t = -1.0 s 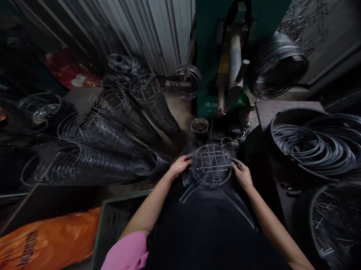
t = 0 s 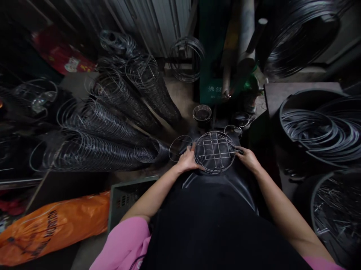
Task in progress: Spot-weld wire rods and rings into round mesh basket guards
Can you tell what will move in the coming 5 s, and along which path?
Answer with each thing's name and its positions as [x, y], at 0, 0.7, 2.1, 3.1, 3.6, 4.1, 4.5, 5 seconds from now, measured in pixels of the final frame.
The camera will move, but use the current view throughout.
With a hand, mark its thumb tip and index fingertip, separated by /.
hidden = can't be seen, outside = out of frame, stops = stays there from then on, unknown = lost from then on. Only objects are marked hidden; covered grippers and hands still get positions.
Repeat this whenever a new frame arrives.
steel wire ring: [180, 149] [180, 149] [180, 149] [180, 149] [201, 123] [223, 125] [214, 149] [216, 153]
bunch of short wire rods: [240, 151] [239, 156] [242, 153] [235, 154] [231, 155] [255, 151] [244, 156] [247, 159]
left hand: [205, 171]/[196, 142] [204, 172]/[197, 144] [197, 149]/[201, 142] [200, 164]/[196, 139] [179, 115]/[184, 115] [195, 126]/[196, 119] [205, 134]/[202, 129] [204, 143]/[204, 137]

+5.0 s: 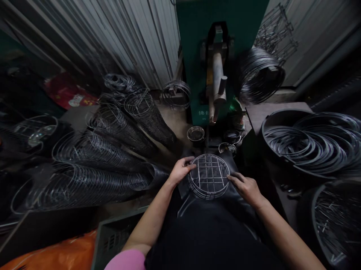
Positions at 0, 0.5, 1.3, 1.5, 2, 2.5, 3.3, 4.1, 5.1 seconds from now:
round wire mesh basket: [209, 176] [209, 177] [209, 176] [209, 175] [210, 174] [209, 174] [209, 174] [210, 177] [202, 188]
bunch of short wire rods: [239, 178] [237, 170] [237, 174] [237, 175] [236, 172] [237, 174] [233, 169] [236, 169] [245, 169]
left hand: [196, 166]/[196, 159] [195, 170]/[197, 162] [202, 196]/[196, 160] [202, 196]/[196, 160] [201, 191]/[197, 160] [199, 189]/[197, 158] [200, 189]/[200, 158] [199, 183]/[201, 157] [200, 178]/[201, 161]
right hand: [233, 180]/[225, 177] [229, 169]/[228, 163] [226, 174]/[226, 168] [228, 174]/[227, 169] [228, 170]/[227, 167] [229, 172]/[227, 168] [225, 169]/[224, 164] [231, 165]/[231, 160] [246, 163]/[247, 163]

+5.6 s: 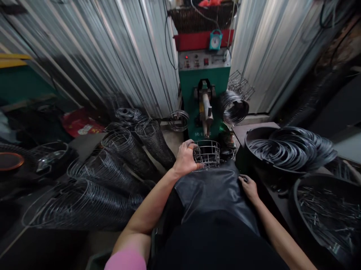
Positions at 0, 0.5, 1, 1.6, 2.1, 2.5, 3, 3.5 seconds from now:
round wire mesh basket: [205, 154] [214, 157] [210, 152] [210, 156] [208, 155] [207, 151] [207, 149] [206, 146]
bunch of short wire rods: [244, 179] [234, 168] [223, 157] [219, 158] [217, 158] [214, 153] [213, 151] [213, 144]
left hand: [202, 166]/[197, 147] [209, 165]/[205, 149] [210, 161]/[206, 146] [211, 165]/[207, 151] [209, 162]/[205, 148] [208, 156]/[204, 144] [207, 153]/[203, 141] [208, 146]/[203, 137]

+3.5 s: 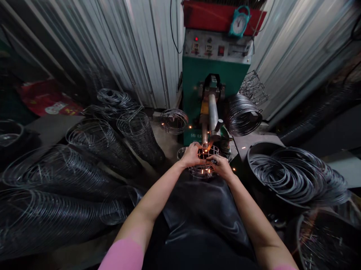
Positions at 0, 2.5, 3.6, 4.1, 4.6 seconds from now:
round wire mesh basket: [204, 161] [200, 154] [207, 172] [205, 174] [205, 167]
bunch of short wire rods: [213, 161] hidden [217, 175] [216, 180] [213, 173]
left hand: [207, 162]/[203, 148] [196, 159]/[192, 152] [207, 183]/[204, 158] [205, 183]/[203, 158] [204, 175]/[202, 151]

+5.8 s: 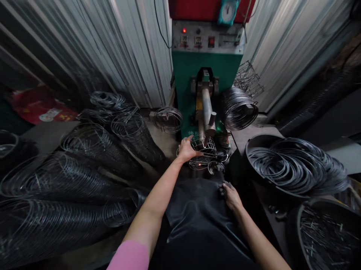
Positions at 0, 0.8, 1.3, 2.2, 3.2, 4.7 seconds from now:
round wire mesh basket: [202, 153] [197, 152] [199, 168] [203, 172] [201, 159] [201, 150]
bunch of short wire rods: [224, 189] [231, 184] [232, 191] [212, 176] [209, 159] [229, 186]
left hand: [202, 153]/[193, 136] [194, 157]/[182, 145] [194, 177]/[183, 157] [204, 179]/[199, 156] [202, 160]/[198, 142] [200, 152]/[190, 133]
right hand: [222, 182]/[223, 180] [231, 177]/[231, 176] [225, 189]/[224, 189] [208, 179]/[203, 173] [205, 159]/[201, 158] [229, 179]/[229, 178]

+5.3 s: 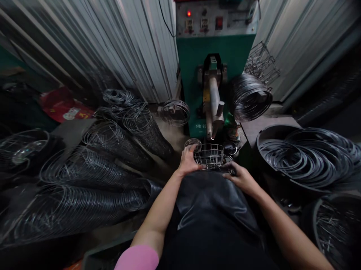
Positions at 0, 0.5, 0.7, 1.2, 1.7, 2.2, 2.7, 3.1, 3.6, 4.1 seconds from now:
round wire mesh basket: [208, 157] [211, 163] [212, 164] [211, 164] [211, 159] [209, 156] [208, 151] [210, 146] stops
bunch of short wire rods: [230, 170] [221, 167] [223, 169] [222, 170] [218, 165] [217, 161] [216, 152] [229, 153] [233, 182] [219, 177]
left hand: [204, 166]/[197, 145] [211, 173]/[209, 150] [212, 173]/[209, 149] [211, 173]/[209, 150] [211, 166]/[207, 144] [209, 161]/[206, 140] [210, 154]/[206, 134] [210, 149]/[205, 130] [210, 144]/[204, 126] [211, 171]/[215, 165]
right hand: [223, 175]/[222, 170] [216, 168]/[212, 167] [217, 168]/[212, 166] [217, 169]/[212, 166] [214, 165]/[208, 162] [212, 160]/[207, 159] [212, 151]/[209, 151] [220, 152]/[222, 148] [230, 175]/[232, 175] [224, 174]/[223, 171]

